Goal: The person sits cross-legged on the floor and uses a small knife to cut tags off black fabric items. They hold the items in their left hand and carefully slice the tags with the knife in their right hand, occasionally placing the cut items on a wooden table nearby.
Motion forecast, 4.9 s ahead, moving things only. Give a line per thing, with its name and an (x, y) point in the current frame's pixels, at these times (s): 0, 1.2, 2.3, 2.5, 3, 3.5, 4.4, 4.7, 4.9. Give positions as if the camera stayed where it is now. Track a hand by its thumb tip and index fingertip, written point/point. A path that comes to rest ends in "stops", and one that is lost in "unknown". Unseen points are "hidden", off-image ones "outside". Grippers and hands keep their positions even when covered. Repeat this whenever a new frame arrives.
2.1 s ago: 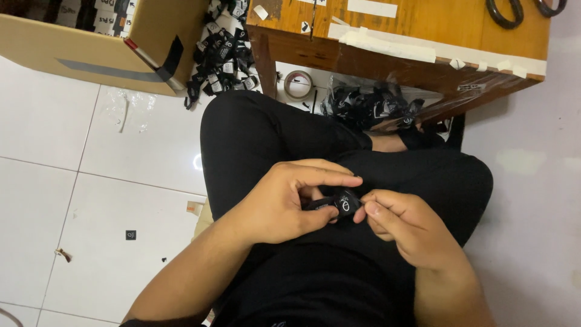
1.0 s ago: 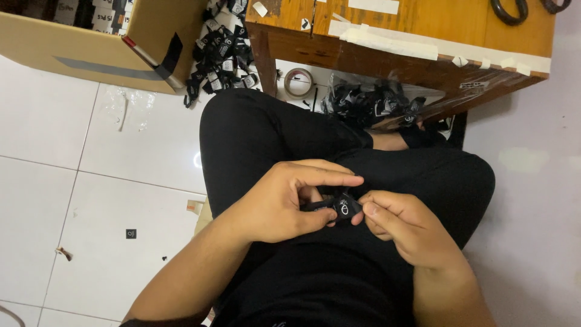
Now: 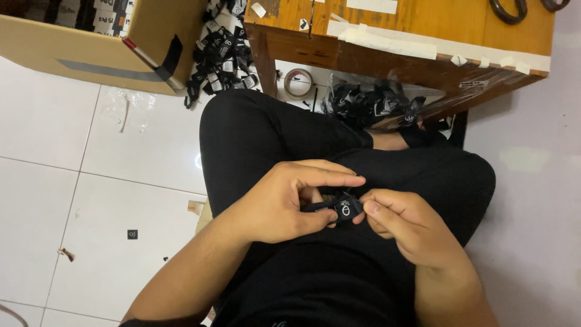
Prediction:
small black thread snips: (365, 203) (392, 165) (398, 145) (395, 147) (402, 157) (474, 99) (462, 101) (448, 105) (457, 116)
black printed fabric label: (345, 207) (356, 187) (361, 143) (361, 143) (367, 143) (427, 97) (444, 93) (428, 93) (428, 102)
left hand: (336, 217)/(365, 182) (355, 195)/(380, 156) (355, 141)/(359, 116) (356, 138)/(360, 116) (360, 135)/(365, 111) (348, 130)/(352, 116) (348, 140)/(348, 128) (349, 138)/(349, 127) (340, 116)/(341, 111)
right hand: (369, 204)/(362, 227) (364, 174)/(365, 168) (373, 152)/(377, 153) (369, 155)/(375, 153) (373, 158)/(382, 154) (439, 106)/(449, 119) (438, 93)/(450, 92) (425, 95)/(435, 91) (433, 98)/(449, 89)

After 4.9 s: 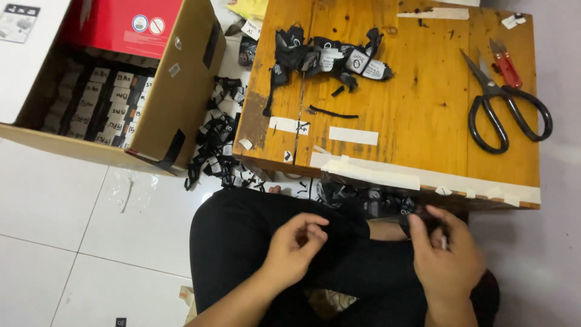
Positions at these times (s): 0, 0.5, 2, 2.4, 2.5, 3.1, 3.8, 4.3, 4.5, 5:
small black thread snips: (442, 240) (444, 261) (436, 326) (411, 323) (414, 314) (402, 292) (399, 282) (400, 288) (405, 290) (408, 295)
black printed fabric label with white tag: (309, 58) (311, 60) (371, 279) (363, 280) (366, 281) (359, 284) (359, 276) (356, 276) (354, 276) (349, 269)
left hand: (324, 233)/(327, 226) (328, 83)/(328, 52) (359, 281)/(365, 270) (353, 300)/(359, 277) (357, 295)/(357, 284) (357, 305)/(357, 288) (352, 285)/(354, 266) (347, 286)/(352, 283) (345, 282)/(347, 282) (332, 270)/(335, 273)
right hand: (417, 216)/(432, 210) (433, 241)/(444, 234) (388, 300)/(391, 303) (386, 310)/(378, 294) (386, 310)/(385, 279) (363, 296)/(368, 272) (371, 278)/(375, 272) (375, 280)/(376, 282) (378, 282)/(379, 286) (378, 284)/(380, 288)

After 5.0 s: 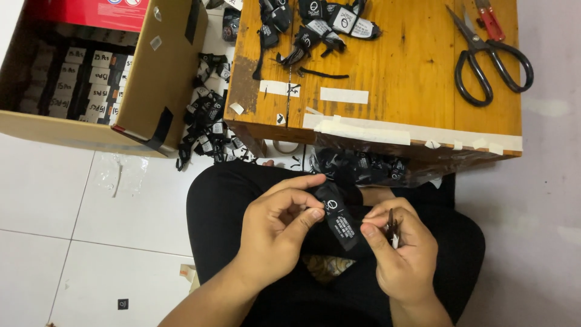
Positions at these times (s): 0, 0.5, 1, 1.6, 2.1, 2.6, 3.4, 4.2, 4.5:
small black thread snips: (393, 230) (370, 223) (359, 226) (365, 231) (393, 222) (397, 229) (390, 219) (398, 221) (395, 221)
black printed fabric label with white tag: (338, 216) (334, 214) (328, 205) (337, 204) (343, 207) (346, 221) (342, 232) (344, 231) (342, 220)
left hand: (321, 210)/(324, 212) (334, 223)/(325, 203) (333, 211)/(312, 180) (340, 218)/(326, 187) (340, 221)/(333, 211) (341, 218)/(343, 205) (339, 223)/(336, 218) (337, 226)/(337, 217) (348, 230)/(346, 213)
right hand: (365, 223)/(367, 227) (336, 232)/(349, 200) (325, 233)/(346, 196) (332, 227)/(364, 197) (373, 224)/(368, 202) (357, 222)/(360, 211) (360, 220)/(356, 218) (362, 218)/(358, 216) (360, 223)/(352, 221)

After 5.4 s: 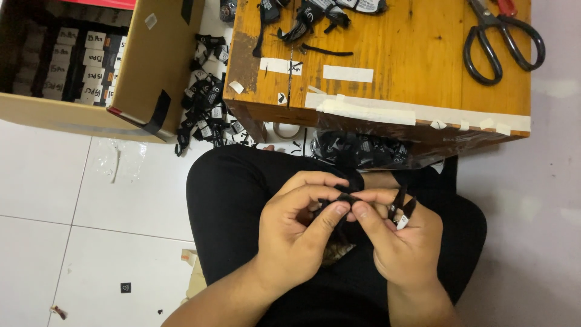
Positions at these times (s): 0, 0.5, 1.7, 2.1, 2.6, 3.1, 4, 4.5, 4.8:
small black thread snips: (402, 209) (407, 206) (409, 203) (409, 205) (385, 221) (376, 228) (371, 225) stops
black printed fabric label with white tag: (343, 200) (346, 199) (338, 204) (339, 208) (331, 209) (336, 213) stops
left hand: (343, 204)/(347, 199) (349, 203)/(351, 195) (349, 204)/(349, 206) (348, 209)/(353, 206) (341, 208)/(339, 215) (346, 212)/(346, 223) stops
right hand: (357, 204)/(356, 198) (360, 204)/(362, 198) (366, 207)/(365, 203) (368, 209)/(366, 207) (396, 224)/(364, 228) (386, 229)/(356, 233) (378, 228)/(356, 237) (379, 226)/(354, 232) (378, 227)/(354, 233)

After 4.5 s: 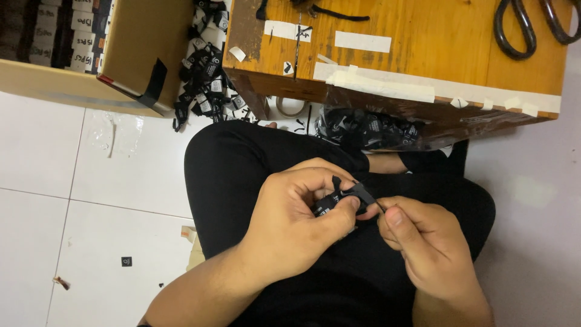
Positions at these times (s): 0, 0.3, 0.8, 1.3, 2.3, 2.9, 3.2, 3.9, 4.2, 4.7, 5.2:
left hand: (357, 200)/(357, 206) (356, 199)/(358, 204) (354, 199)/(356, 207) (357, 203)/(364, 204) (355, 202)/(369, 206) (362, 206)/(368, 209) (358, 206)/(364, 209) (357, 207)/(363, 207) (358, 207)/(364, 208) stops
right hand: (391, 211)/(363, 217) (391, 212)/(362, 217) (392, 213)/(364, 215) (388, 210)/(380, 239) (390, 210)/(370, 222) (388, 213)/(364, 218) (387, 212)/(370, 226) (384, 213)/(376, 211) stops

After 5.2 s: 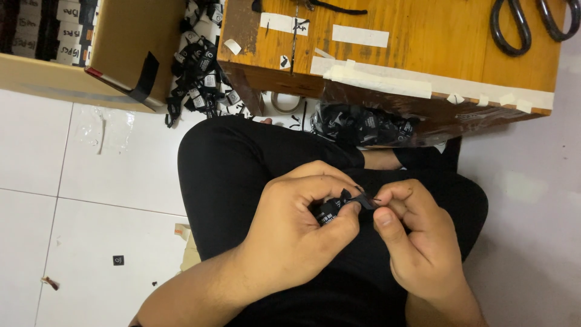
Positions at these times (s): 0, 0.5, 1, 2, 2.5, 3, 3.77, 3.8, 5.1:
small black thread snips: (378, 203) (378, 205) (427, 197) (420, 207) (423, 200) (420, 203) (382, 218) (382, 218) (373, 209)
left hand: (358, 206)/(367, 203) (359, 207)/(368, 205) (358, 219)/(379, 217) (374, 216)/(367, 193) (369, 214)/(374, 203) (363, 206)/(350, 190) (364, 201)/(346, 178) (364, 201)/(346, 178) (358, 197)/(341, 171)
right hand: (380, 211)/(376, 208) (382, 208)/(377, 207) (407, 205)/(391, 190) (382, 205)/(381, 212) (386, 202)/(384, 206) (391, 207)/(381, 203) (394, 215)/(389, 255) (393, 215)/(389, 254) (383, 210)/(370, 242)

